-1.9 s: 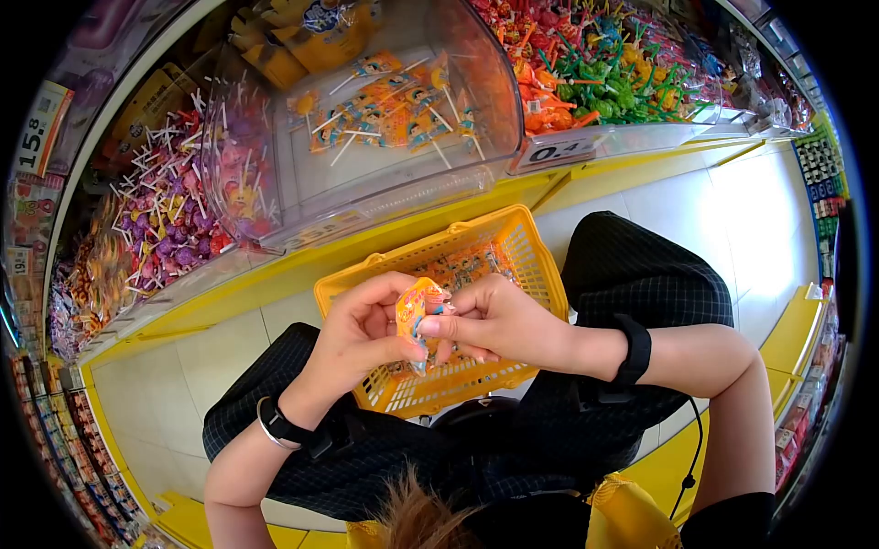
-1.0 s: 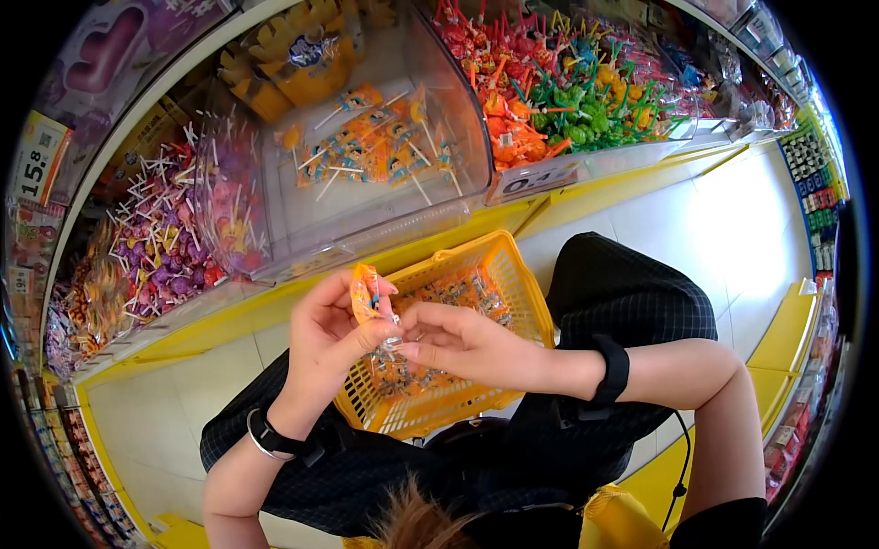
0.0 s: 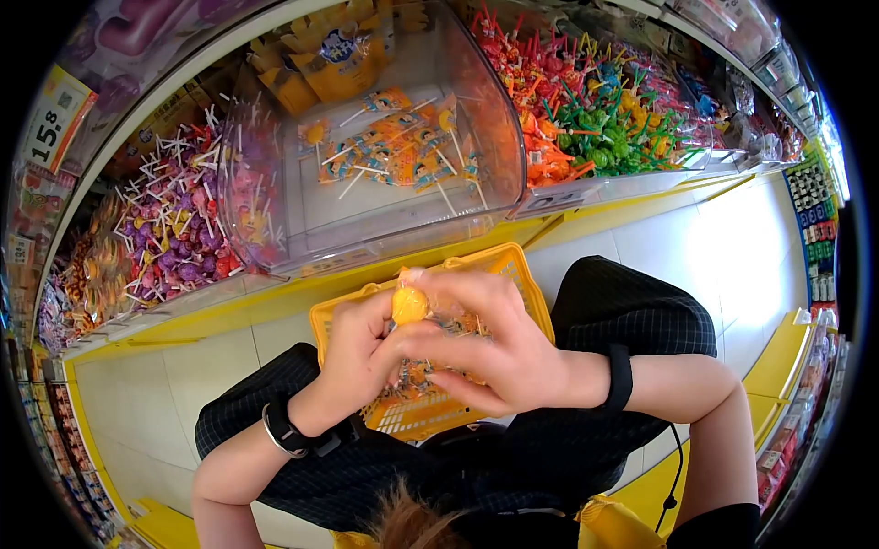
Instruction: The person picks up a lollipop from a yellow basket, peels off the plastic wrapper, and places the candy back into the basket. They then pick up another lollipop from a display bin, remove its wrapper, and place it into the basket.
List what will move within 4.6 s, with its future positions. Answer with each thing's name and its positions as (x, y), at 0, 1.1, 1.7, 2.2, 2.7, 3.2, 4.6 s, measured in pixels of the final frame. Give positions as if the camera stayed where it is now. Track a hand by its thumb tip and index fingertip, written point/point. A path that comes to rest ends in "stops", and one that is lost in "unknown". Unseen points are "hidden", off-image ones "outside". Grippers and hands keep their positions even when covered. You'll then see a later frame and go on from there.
lollipop in orange cartoon wrapper: (409, 307) (414, 371) (439, 350) (442, 342) (438, 333) (438, 351) (435, 314)
left hand: (423, 318)/(432, 317) (441, 339)/(436, 362) (454, 368)/(437, 387) (436, 347)/(429, 358) (424, 334)/(423, 329) (438, 360)/(421, 337) (436, 329)/(427, 333)
right hand: (441, 362)/(413, 332) (451, 339)/(434, 315) (451, 372)/(445, 353) (437, 361)/(451, 331) (433, 351)/(461, 331) (419, 337)/(447, 364) (437, 299)/(437, 296)

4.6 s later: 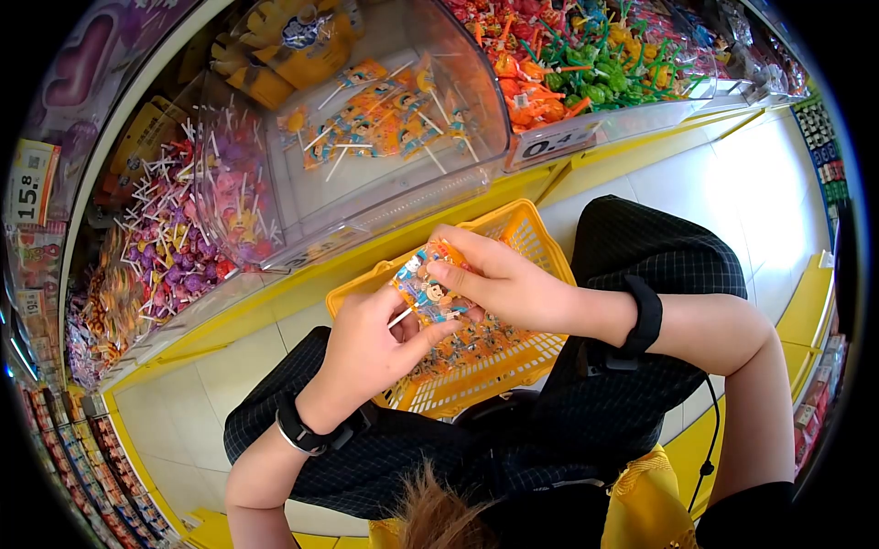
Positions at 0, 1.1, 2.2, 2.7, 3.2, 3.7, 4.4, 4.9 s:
left hand: (435, 302)/(428, 308) (417, 284)/(424, 318) (436, 307)/(440, 292) (435, 312)/(440, 285) (423, 290)/(421, 279) (416, 284)/(409, 268) (412, 283)/(403, 256) (404, 276)/(402, 248)
right hand: (431, 269)/(432, 267) (431, 320)/(433, 271) (437, 272)/(443, 264) (437, 267)/(442, 262) (436, 291)/(441, 266) (437, 283)/(439, 276) (442, 285)/(456, 272) (440, 283)/(447, 276)

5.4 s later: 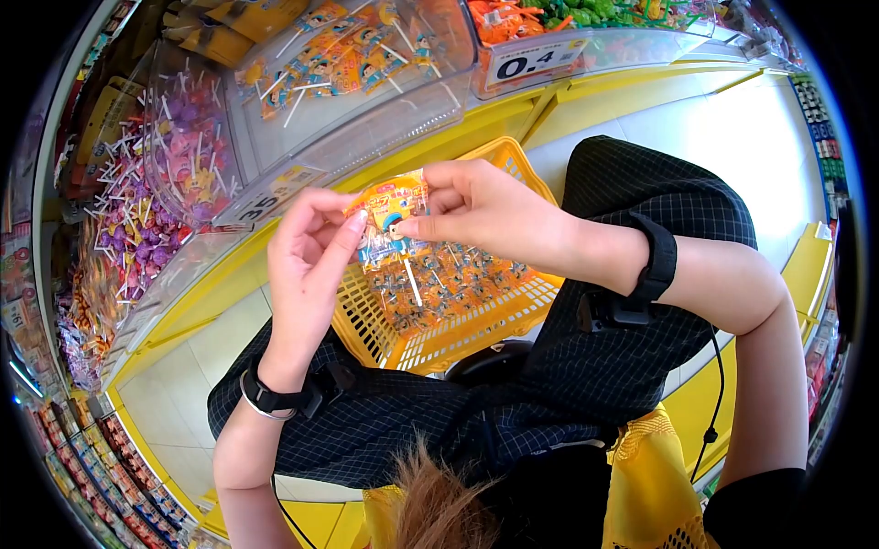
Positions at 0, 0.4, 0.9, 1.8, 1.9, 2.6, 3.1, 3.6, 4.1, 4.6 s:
lollipop in orange cartoon wrapper: (393, 220) (394, 216) (392, 219) (407, 229) (407, 231) (402, 251) (405, 249) (404, 238) (405, 236) (407, 231)
left hand: (359, 214)/(357, 205) (363, 215)/(359, 201) (340, 206)/(349, 196) (388, 230)/(376, 204) (394, 233)/(382, 211) (391, 231)/(375, 249) (388, 229)/(382, 239) (387, 230)/(388, 227) (386, 234)/(390, 215) (385, 231)/(388, 191)
right hand: (406, 227)/(423, 222) (408, 225)/(405, 216) unknown

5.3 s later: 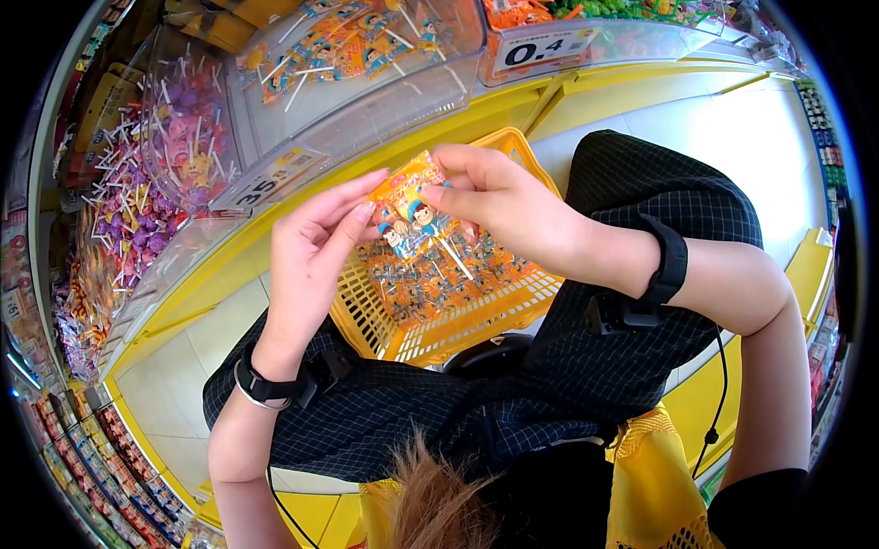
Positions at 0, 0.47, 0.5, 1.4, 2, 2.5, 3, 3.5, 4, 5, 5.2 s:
lollipop in orange cartoon wrapper: (411, 207) (411, 213) (410, 213) (410, 202) (403, 218) (401, 219) (399, 219) (399, 203) (417, 154) (415, 160) (414, 161)
left hand: (371, 203)/(378, 170) (362, 204)/(378, 183) (362, 204)/(378, 184) (313, 200)/(321, 183) (292, 256)/(274, 225) (324, 252)/(281, 215) (336, 240)/(294, 198) (332, 229)/(293, 183) (334, 228)/(284, 195) (340, 227)/(287, 218) (339, 226)/(286, 218)
right hand: (423, 192)/(421, 191) (421, 196)/(418, 194) (421, 197)/(418, 194) (424, 191)/(433, 192) (417, 206)/(415, 202) (418, 204)/(425, 219) (416, 204)/(426, 221) (414, 209)/(403, 191) (439, 164)/(435, 135) (438, 178)/(439, 131) (437, 181)/(436, 137)

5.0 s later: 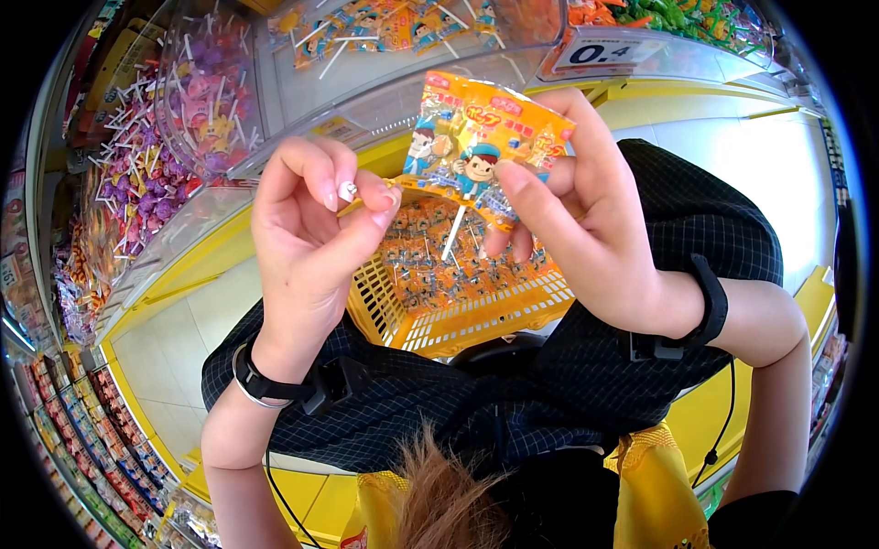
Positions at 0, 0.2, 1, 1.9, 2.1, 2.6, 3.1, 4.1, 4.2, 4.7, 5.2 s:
lollipop in orange cartoon wrapper: (483, 148) (483, 149) (470, 149) (453, 180) (441, 197) (419, 191) (391, 174) stops
left hand: (388, 212)/(328, 196) (386, 211)/(327, 196) (384, 210)/(320, 169) (377, 195)/(325, 166) (371, 181)/(366, 145) (416, 202)/(420, 159) (373, 171)/(393, 139) stops
right hand: (509, 173)/(511, 120) (508, 176)/(509, 127) (509, 156)/(481, 130) (488, 186)/(461, 149) (477, 204)/(456, 167) (465, 212)/(469, 207) (460, 228)/(467, 229) (480, 181)/(466, 223) (484, 181)/(466, 223) (482, 185)/(467, 225) (480, 188)/(466, 228)

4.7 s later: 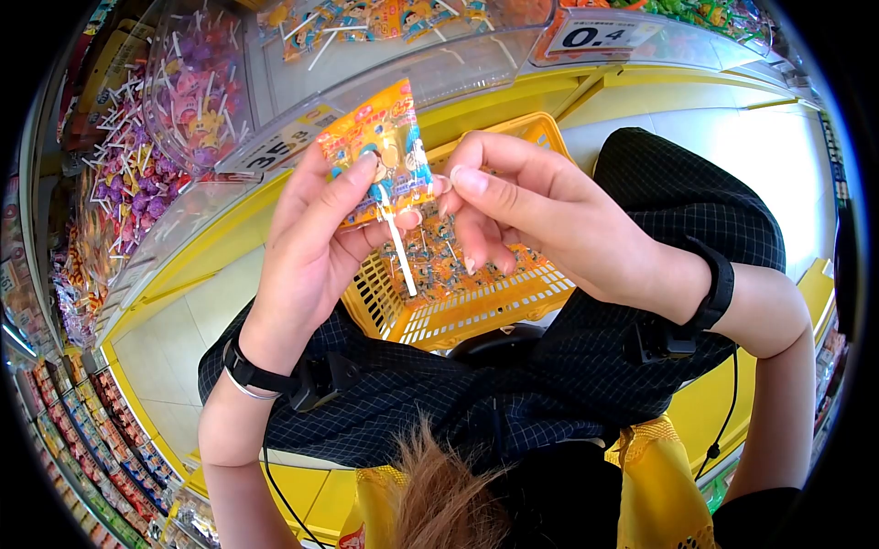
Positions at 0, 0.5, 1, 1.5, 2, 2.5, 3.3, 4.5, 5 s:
right hand: (471, 167)/(457, 209) (469, 171)/(456, 213) (470, 170)/(447, 201) (471, 184)/(454, 193) (469, 185)/(456, 192) (467, 183)/(450, 193) (542, 210)/(521, 176) (525, 218)/(518, 181) (522, 221)/(517, 180)

